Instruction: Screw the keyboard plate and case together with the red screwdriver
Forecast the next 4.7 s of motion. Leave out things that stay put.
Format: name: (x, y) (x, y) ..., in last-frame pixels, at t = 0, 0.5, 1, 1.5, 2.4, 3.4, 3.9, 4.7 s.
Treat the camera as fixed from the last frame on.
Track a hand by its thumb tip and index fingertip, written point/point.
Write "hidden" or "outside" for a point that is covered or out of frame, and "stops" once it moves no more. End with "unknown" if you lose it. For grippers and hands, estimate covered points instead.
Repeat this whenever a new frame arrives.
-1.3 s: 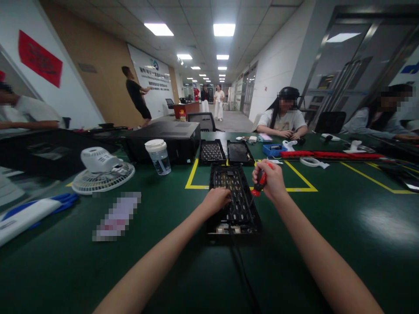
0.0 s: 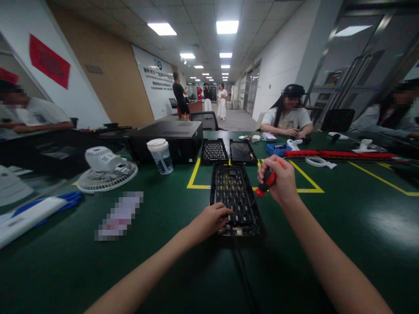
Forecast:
red and black screwdriver: (263, 188) (271, 185) (271, 186) (270, 187) (263, 194) (244, 198) stops
left hand: (227, 219)/(234, 215) (234, 223)/(233, 217) (233, 222)/(234, 216) (232, 221)/(235, 216) (228, 219)/(232, 212) (209, 210)/(206, 210) stops
right hand: (265, 161)/(270, 169) (291, 156)/(289, 165) (294, 158)/(294, 166) (294, 160)/(293, 169) (301, 160)/(290, 174) (252, 169)/(250, 179) (250, 170)/(248, 179) (249, 170)/(247, 180)

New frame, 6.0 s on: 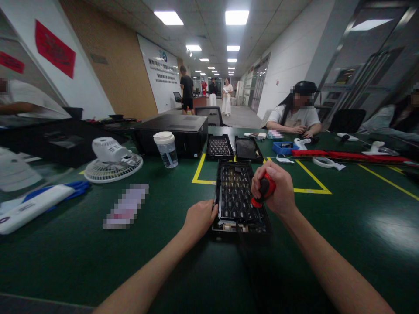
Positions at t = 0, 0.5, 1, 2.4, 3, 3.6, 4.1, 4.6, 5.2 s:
right hand: (266, 169)/(263, 178) (267, 167)/(263, 178) (266, 169)/(262, 179) (264, 175)/(257, 174) (264, 179)/(263, 179) (259, 179)/(264, 180) (256, 181)/(266, 182) (252, 179)/(268, 181) (252, 178)/(268, 180)

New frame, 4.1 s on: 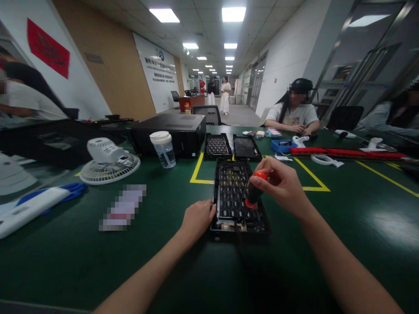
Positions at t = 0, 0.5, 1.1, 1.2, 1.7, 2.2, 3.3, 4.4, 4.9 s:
right hand: (251, 180)/(262, 182) (247, 178)/(263, 181) (247, 177)/(264, 179) (246, 177)/(262, 178) (248, 173)/(252, 170) (251, 173)/(252, 176) (264, 167)/(249, 166) (260, 168)/(250, 172) (257, 168)/(250, 173)

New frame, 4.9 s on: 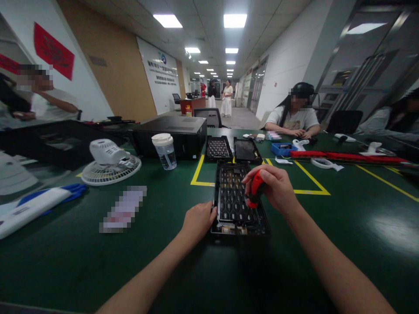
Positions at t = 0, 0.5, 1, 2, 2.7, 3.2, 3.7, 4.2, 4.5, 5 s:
right hand: (259, 172)/(252, 177) (258, 171)/(253, 178) (260, 171)/(255, 177) (258, 171)/(269, 183) (255, 173)/(269, 186) (275, 174)/(258, 183) (259, 177)/(255, 183) (265, 170)/(257, 180) stops

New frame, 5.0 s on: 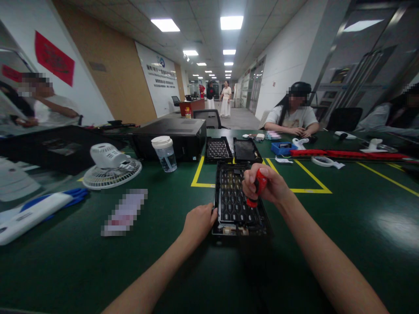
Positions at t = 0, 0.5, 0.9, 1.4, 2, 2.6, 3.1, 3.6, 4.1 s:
right hand: (261, 170)/(255, 182) (256, 173)/(250, 183) (252, 175)/(246, 183) (251, 176)/(246, 182) (246, 177)/(254, 181) (245, 176)/(259, 180) (244, 177)/(264, 181) (244, 175)/(266, 179) (243, 173)/(265, 179)

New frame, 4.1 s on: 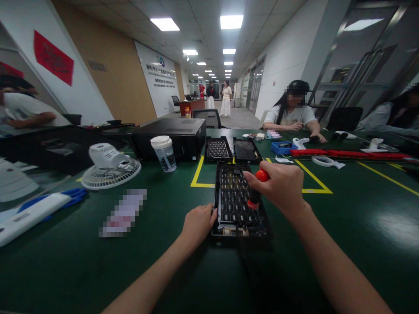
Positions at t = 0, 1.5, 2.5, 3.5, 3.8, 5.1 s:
left hand: (217, 210)/(214, 211) (218, 209)/(214, 211) (217, 210)/(214, 211) (216, 209)/(214, 199) stops
right hand: (243, 174)/(266, 180) (257, 172)/(237, 177) (257, 168)/(255, 181) (260, 174)/(252, 184) (263, 174)/(253, 183) (266, 178)/(255, 180)

